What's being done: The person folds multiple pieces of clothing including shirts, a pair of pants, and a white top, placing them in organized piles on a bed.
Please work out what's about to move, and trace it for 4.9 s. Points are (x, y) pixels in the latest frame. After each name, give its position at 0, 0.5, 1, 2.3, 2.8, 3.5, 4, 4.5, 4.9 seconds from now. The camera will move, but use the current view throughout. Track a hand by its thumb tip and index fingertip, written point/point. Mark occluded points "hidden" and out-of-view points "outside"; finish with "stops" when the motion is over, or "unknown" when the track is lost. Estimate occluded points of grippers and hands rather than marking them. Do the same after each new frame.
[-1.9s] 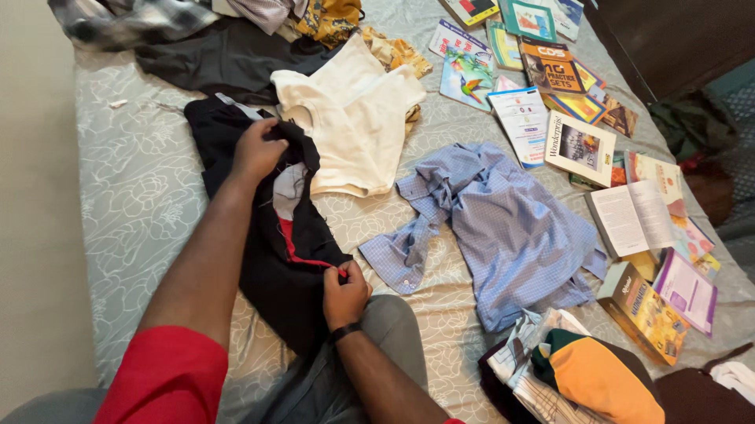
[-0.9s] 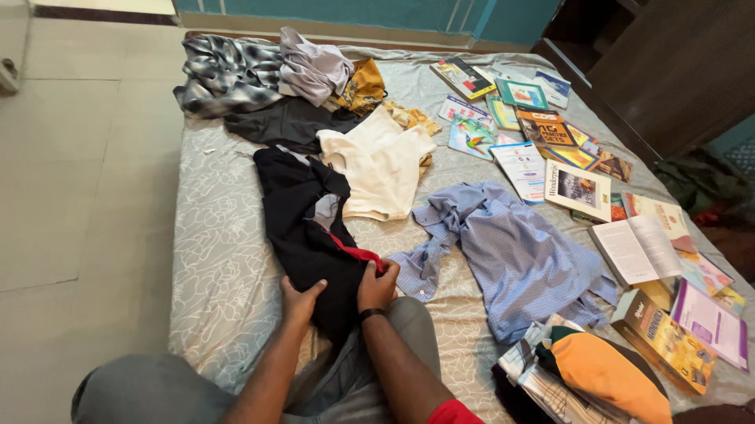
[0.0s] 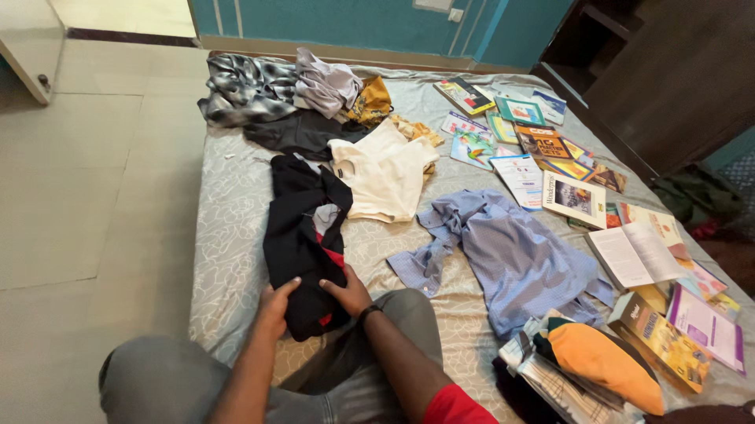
black track pants with red and grey stripe: (304, 241) (295, 244) (295, 249) (298, 260) (290, 255) (293, 244) (299, 255) (295, 257) (289, 261)
left hand: (298, 281)/(297, 273) (286, 274)/(284, 264) (280, 274)/(275, 262) (295, 305)/(280, 281) (293, 309)/(271, 294) (295, 299)/(285, 282) (295, 306)/(287, 278) (286, 315)/(294, 285) (283, 306)/(289, 293)
right hand: (322, 282)/(332, 261) (305, 270)/(320, 254) (321, 288)/(322, 276) (318, 312)/(328, 279) (313, 307)/(319, 294) (322, 302)/(319, 284) (323, 288)/(322, 270) (319, 296)/(322, 273) (304, 309)/(336, 258)

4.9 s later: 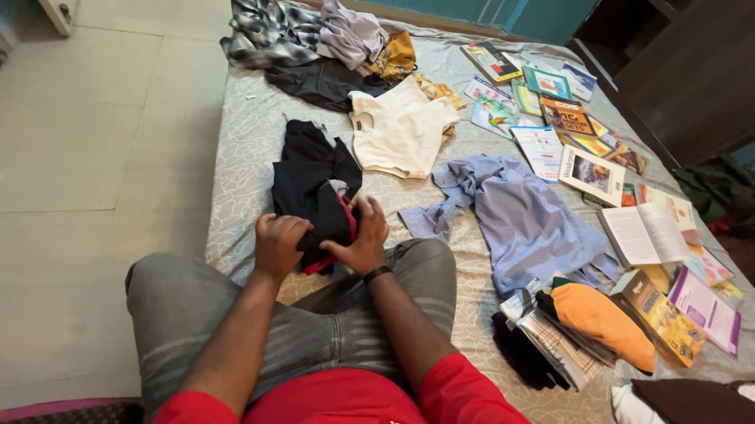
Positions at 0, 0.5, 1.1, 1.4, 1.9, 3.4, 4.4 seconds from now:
left hand: (302, 240)/(309, 227) (312, 239)/(315, 231) (318, 268)/(314, 231) (316, 277)/(310, 232) (318, 279)/(303, 227) (307, 271)/(295, 213) (297, 203)/(298, 189)
right hand: (321, 246)/(357, 200) (335, 249)/(331, 229) (331, 272)/(326, 254) (329, 278)/(325, 252) (324, 247)/(355, 222) (326, 259)/(322, 216) (331, 200)/(329, 184)

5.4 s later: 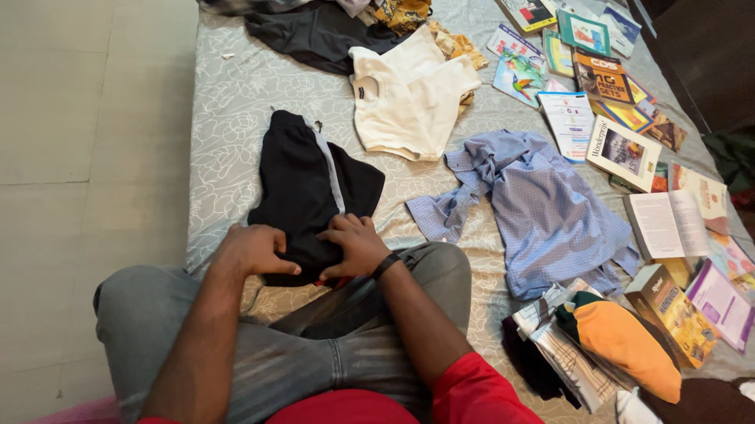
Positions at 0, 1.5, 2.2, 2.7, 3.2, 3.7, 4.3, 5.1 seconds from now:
black track pants with red and grey stripe: (311, 200) (307, 221) (308, 224) (311, 181) (320, 200) (318, 206) (320, 208) (314, 209)
left hand: (293, 275)/(276, 254) (293, 283)/(297, 212) (293, 257)/(300, 229) (299, 204)/(304, 194) (323, 243)/(307, 224) (327, 245)/(322, 203) (317, 247)/(306, 201) (284, 203)/(278, 207)
right hand: (325, 277)/(321, 240) (325, 274)/(324, 214) (322, 265)/(322, 235) (337, 207)/(333, 197) (333, 250)/(332, 217) (332, 213)/(334, 197) (351, 209)/(365, 193) (350, 197)/(356, 198)

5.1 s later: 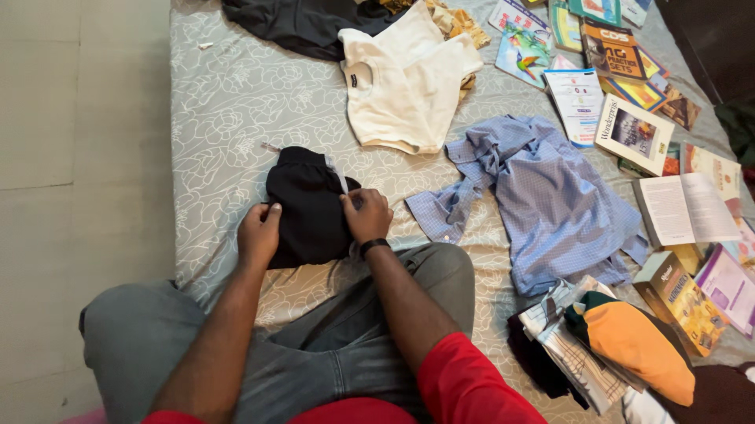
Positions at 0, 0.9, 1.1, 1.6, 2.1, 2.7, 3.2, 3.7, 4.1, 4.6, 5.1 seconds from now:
black track pants with red and grey stripe: (309, 210) (322, 210) (320, 215) (317, 215) (317, 212) (298, 209) (296, 222) (312, 214) (313, 215) (319, 212) (318, 206)
left hand: (277, 205)/(272, 209) (290, 203)/(271, 214) (286, 211)/(267, 228) (321, 218)/(319, 195) (326, 242)/(309, 198) (323, 237)/(326, 238) (300, 225)/(312, 234) (283, 200)/(302, 210) (303, 195)/(259, 182) (279, 183)/(289, 183) (302, 193)/(305, 181)
right hand: (347, 196)/(353, 196) (378, 196)/(381, 201) (378, 199)/(384, 205) (331, 203)/(327, 180) (328, 206)/(341, 182) (302, 191)/(306, 154) (304, 208)/(323, 180) (327, 196)/(333, 205) (324, 202)/(333, 211) (335, 186)/(324, 201) (342, 181)/(320, 189)

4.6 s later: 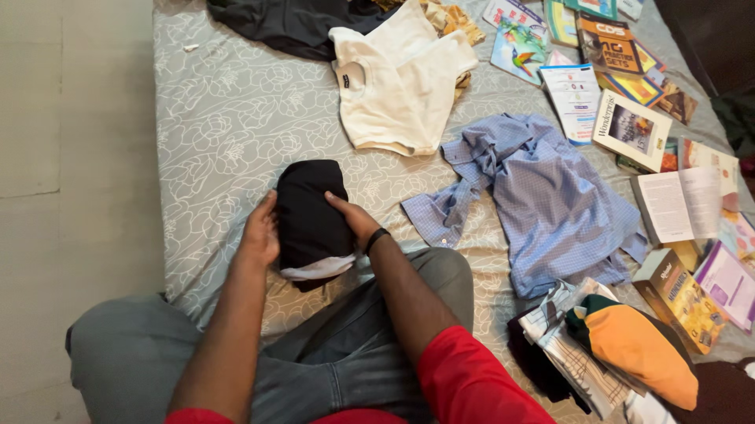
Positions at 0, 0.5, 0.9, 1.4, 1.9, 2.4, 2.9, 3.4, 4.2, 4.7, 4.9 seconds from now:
black track pants with red and grey stripe: (314, 221) (313, 217) (311, 216) (347, 210) (457, 219) (567, 254) (654, 294) (717, 325) (668, 358) (653, 357) (637, 354)
left hand: (271, 194)/(281, 192) (295, 205)/(298, 192) (281, 208)/(292, 203) (320, 197)/(335, 189) (427, 192)/(442, 191) (546, 222)/(553, 227) (644, 260)/(638, 267) (718, 291)/(689, 294) (650, 357)/(680, 328) (607, 349)/(629, 316) (588, 355)/(619, 319)
right hand: (330, 195)/(318, 210) (336, 190)/(314, 199) (344, 190)/(320, 194) (371, 205)/(365, 187) (486, 217)/(481, 196) (597, 260)/(592, 239) (676, 309)/(679, 294) (730, 345)/(737, 338) (653, 385)/(667, 402) (641, 330)/(655, 311) (609, 333)/(635, 318)

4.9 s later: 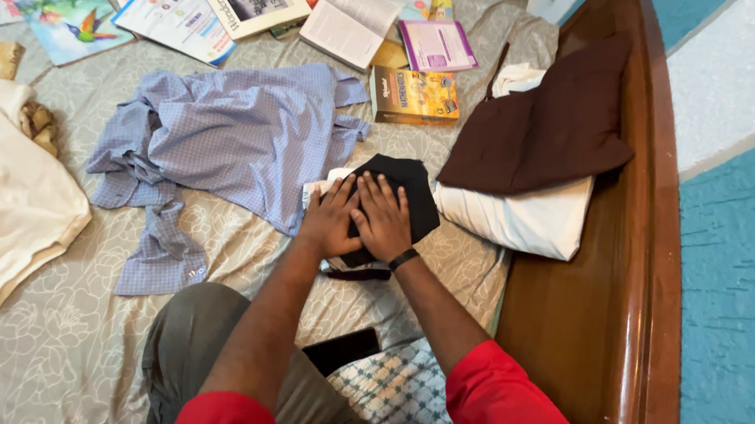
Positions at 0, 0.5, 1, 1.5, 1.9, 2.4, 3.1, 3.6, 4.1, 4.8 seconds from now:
left hand: (364, 240)/(360, 188) (363, 242)/(357, 187) (361, 246)/(357, 190) (365, 239)/(357, 180) (359, 232)/(360, 174) (329, 219)/(327, 173) (190, 250)/(172, 206) (84, 323)/(36, 278) outside outside
right hand: (355, 213)/(361, 180) (360, 211)/(367, 183) (359, 215)/(365, 186) (359, 208)/(366, 179) (362, 199)/(368, 174) (356, 189)/(359, 165) (232, 219)/(227, 188) (147, 264)/(137, 226) outside outside

